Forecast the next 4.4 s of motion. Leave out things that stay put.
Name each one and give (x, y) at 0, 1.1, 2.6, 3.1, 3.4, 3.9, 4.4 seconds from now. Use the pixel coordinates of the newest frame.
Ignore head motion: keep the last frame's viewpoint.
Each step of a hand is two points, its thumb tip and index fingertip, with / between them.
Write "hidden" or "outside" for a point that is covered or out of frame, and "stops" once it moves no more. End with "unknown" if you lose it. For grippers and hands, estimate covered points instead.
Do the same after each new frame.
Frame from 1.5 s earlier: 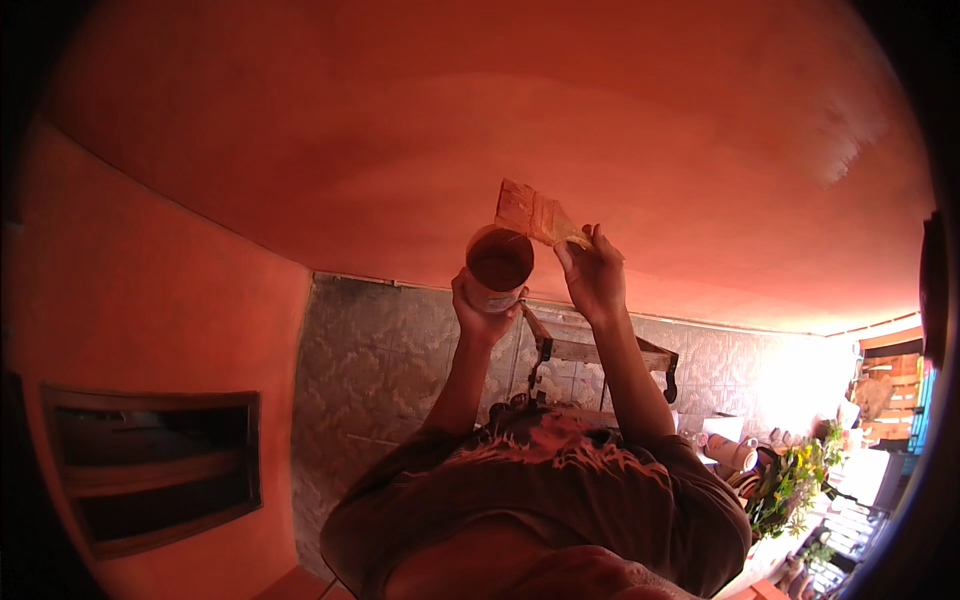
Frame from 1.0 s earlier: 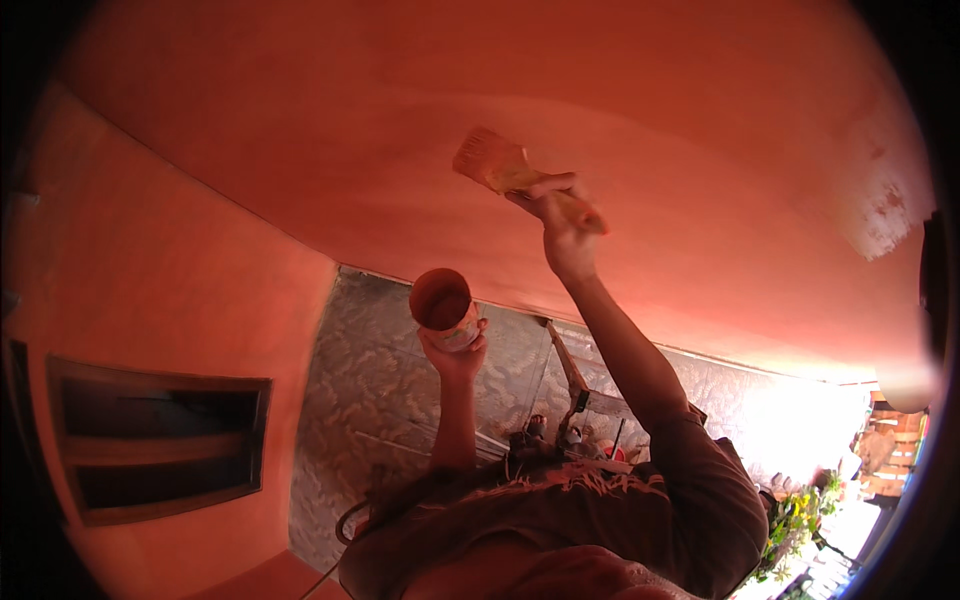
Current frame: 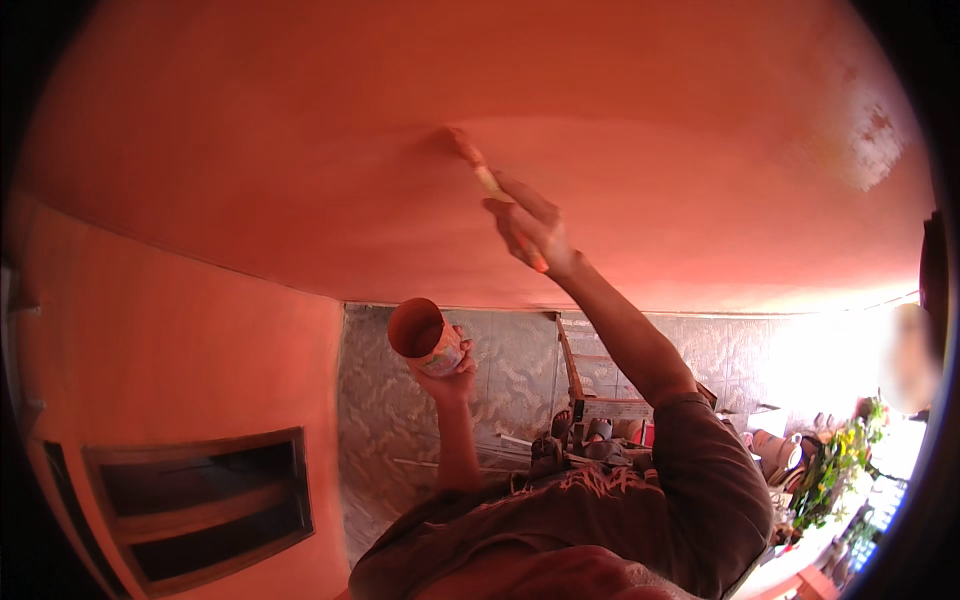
wide paintbrush with orange-tipped handle: (495, 192) (522, 221) (747, 199) (696, 171) (661, 163) (429, 151) (567, 156)
orange paint cup with colorful label: (426, 337) (441, 304) (446, 307) (410, 342) (421, 338) (423, 358) (442, 343)
left hand: (406, 349)/(437, 319) (428, 317)/(464, 291) (430, 323)/(471, 297) (392, 354)/(427, 320) (398, 355)/(427, 321) (405, 374)/(426, 343) (419, 358)/(436, 331)
right hand: (502, 214)/(493, 205) (539, 241)/(536, 224) (732, 206)/(739, 195) (683, 201)/(696, 180) (649, 176)/(665, 155) (450, 173)/(438, 161) (561, 175)/(574, 154)

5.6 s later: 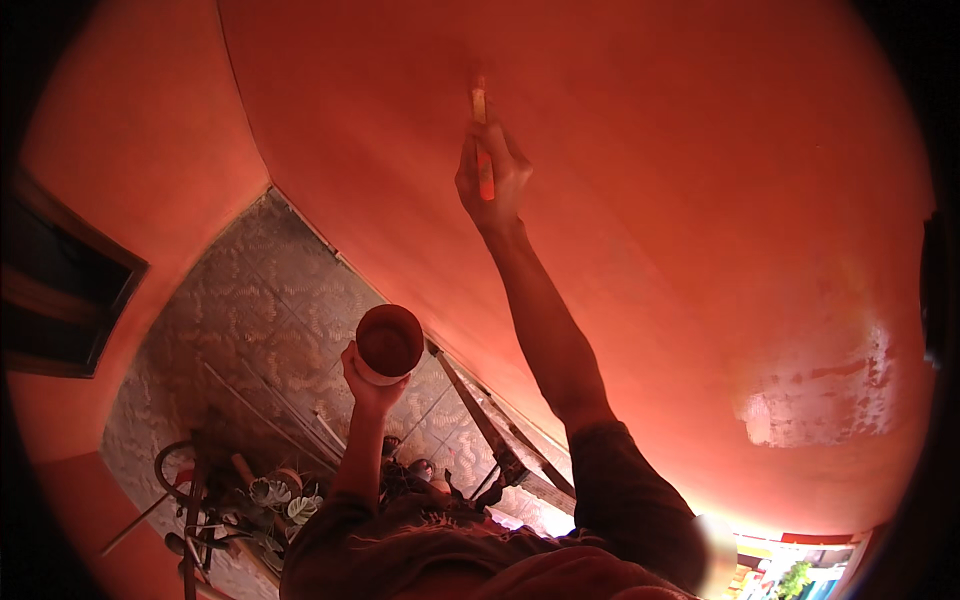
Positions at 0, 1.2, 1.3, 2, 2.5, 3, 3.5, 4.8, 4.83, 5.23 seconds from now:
wide paintbrush with orange-tipped handle: (482, 123) (705, 339) (713, 388) (539, 177) (726, 403) (714, 391) (732, 439) (682, 382) (690, 390) (712, 427)
orange paint cup with colorful label: (387, 345) (395, 330) (401, 326) (378, 330) (499, 329) (519, 330) (534, 322) (550, 327) (549, 331) (530, 331)
left hand: (348, 342)/(377, 329) (364, 326)/(408, 314) (372, 323)/(415, 312) (356, 329)/(403, 315) (481, 324)/(526, 328) (508, 326)/(544, 333) (519, 322)/(554, 333) (540, 328)/(570, 336) (539, 329)/(569, 338) (516, 334)/(550, 339)
right hand: (486, 139)/(485, 130) (684, 353)/(688, 343) (706, 390)/(707, 380) (538, 204)/(546, 197) (719, 403)/(723, 403) (702, 396)/(710, 394) (729, 437)/(737, 437) (673, 392)/(680, 387) (682, 395)/(689, 390) (707, 428)/(705, 427)

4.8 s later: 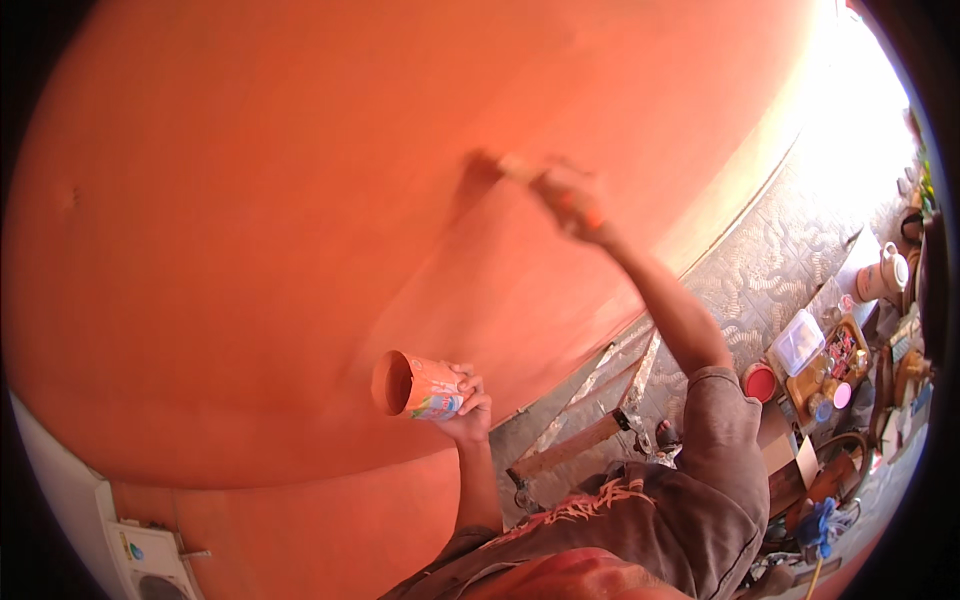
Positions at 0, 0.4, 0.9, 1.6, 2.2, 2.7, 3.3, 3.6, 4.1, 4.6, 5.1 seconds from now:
wide paintbrush with orange-tipped handle: (533, 180) (612, 107) (607, 97) (379, 285) (372, 168) (327, 309) (540, 139) (373, 286) (430, 207) (782, 29) (618, 111)
orange paint cup with colorful label: (418, 387) (421, 398) (413, 419) (397, 446) (389, 436) (451, 426) (437, 425) (426, 427) (425, 426) (406, 436) (410, 426)
left hand: (419, 393)/(437, 362) (423, 407)/(439, 376) (416, 430)/(429, 397) (401, 461)/(408, 424) (384, 454)/(385, 418) (448, 442)/(448, 410) (434, 438)/(438, 407) (424, 438)/(425, 405) (425, 436)/(433, 405) (400, 454)/(416, 414) (408, 442)/(424, 399)
right hand: (543, 190)/(529, 186) (615, 116)/(612, 121) (624, 121)/(617, 110) (409, 292)/(387, 289) (381, 190)/(377, 188) (339, 313)/(321, 314) (541, 152)/(539, 135) (381, 307)/(372, 300) (447, 225)/(437, 226) (785, 31)/(777, 31) (634, 132)/(621, 123)

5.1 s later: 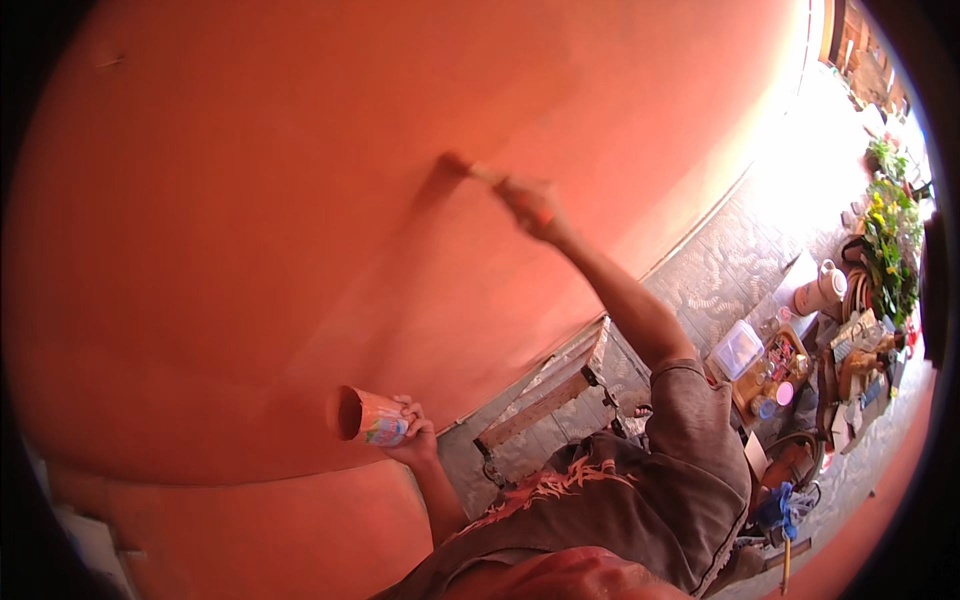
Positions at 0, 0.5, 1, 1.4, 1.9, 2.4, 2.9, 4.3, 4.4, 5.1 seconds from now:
wide paintbrush with orange-tipped handle: (494, 180) (624, 123) (463, 324) (463, 347) (417, 415) (398, 384) (389, 395) (367, 453) (374, 459) (381, 466)
orange paint cup with colorful label: (372, 418) (351, 428) (401, 434) (430, 443) (422, 449) (393, 450) (414, 428) (451, 432) (459, 435) (471, 436)
left hand: (371, 433)/(382, 397) (348, 449)/(361, 411) (389, 455)/(407, 423) (412, 460)/(427, 433) (399, 469)/(418, 438) (373, 469)/(391, 438) (391, 447)/(412, 414) (418, 439)/(439, 414) (424, 439)/(446, 414) (425, 436)/(449, 415)
right hand: (505, 192)/(496, 187) (626, 120)/(624, 125) (494, 310)/(490, 307) (495, 328)/(488, 324) (449, 388)/(439, 392) (419, 357)/(413, 355) (415, 366)/(407, 373) (366, 453)/(367, 445) (372, 457)/(371, 449) (374, 481)/(383, 462)

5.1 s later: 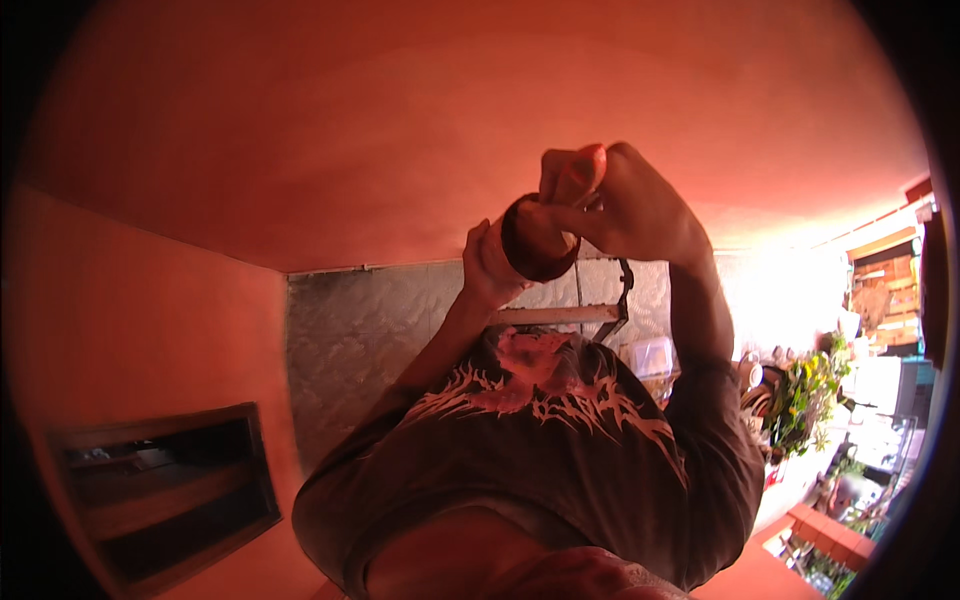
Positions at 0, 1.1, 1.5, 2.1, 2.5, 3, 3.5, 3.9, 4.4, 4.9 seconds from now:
wide paintbrush with orange-tipped handle: (567, 202) (508, 209) (530, 184) (523, 179) (507, 177) (496, 165) (506, 199) (527, 187) (527, 189) (519, 167)
orange paint cup with colorful label: (530, 240) (504, 237) (507, 227) (527, 231) (534, 227) (530, 218) (506, 216) (525, 227) (529, 233) (524, 222)
left hand: (477, 218)/(523, 210) (458, 211)/(499, 193) (452, 207)/(497, 186) (476, 215)/(520, 198) (478, 210)/(520, 194) (470, 208)/(511, 187) (452, 205)/(496, 194) (467, 210)/(510, 189) stops
right hand: (541, 214)/(564, 201) (500, 223)/(503, 204) (511, 191)/(528, 178) (518, 178)/(513, 155) (502, 179)/(498, 153) (488, 174)/(491, 153) (532, 199)/(511, 195) (547, 188)/(532, 179) (547, 198)/(533, 184) (540, 177)/(528, 174)

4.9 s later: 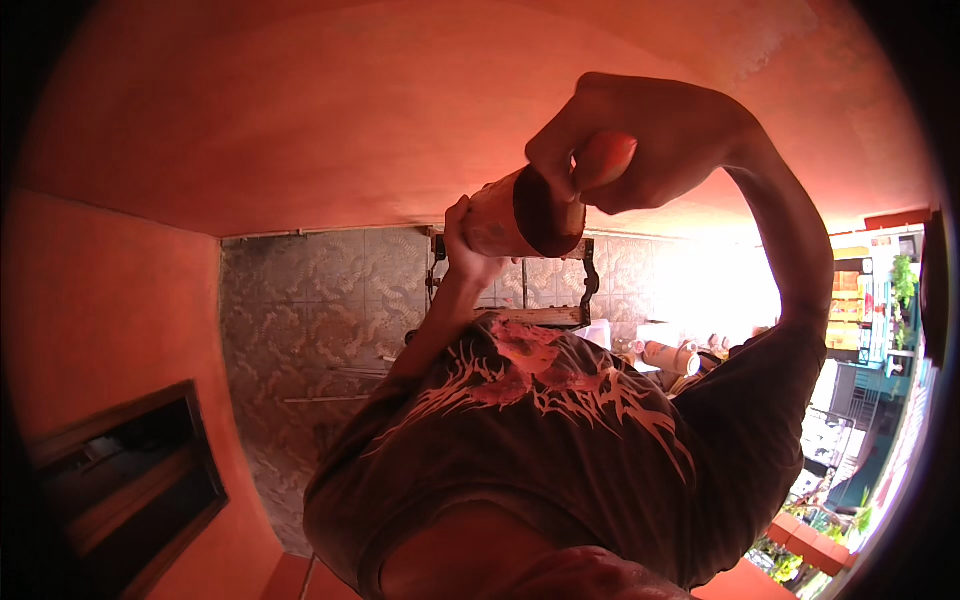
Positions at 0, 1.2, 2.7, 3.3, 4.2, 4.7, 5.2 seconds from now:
wide paintbrush with orange-tipped handle: (579, 180) (540, 161) (465, 28) (327, 47) (521, 25) (634, 68) (319, 51)
orange paint cup with colorful label: (522, 214) (520, 210) (341, 208) (315, 272) (333, 246) (327, 239) (292, 249)
left hand: (458, 196)/(504, 181) (457, 196)/(503, 180) (313, 232)/(341, 199) (293, 292)/(318, 254) (315, 266)/(340, 229) (308, 258)/(333, 223) (280, 268)/(307, 232)
right hand: (599, 195)/(589, 189) (535, 151)/(529, 117) (505, 29)/(489, 28) (328, 61)/(325, 53) (518, 44)/(517, 30) (628, 61)/(629, 57) (318, 84)/(306, 54)

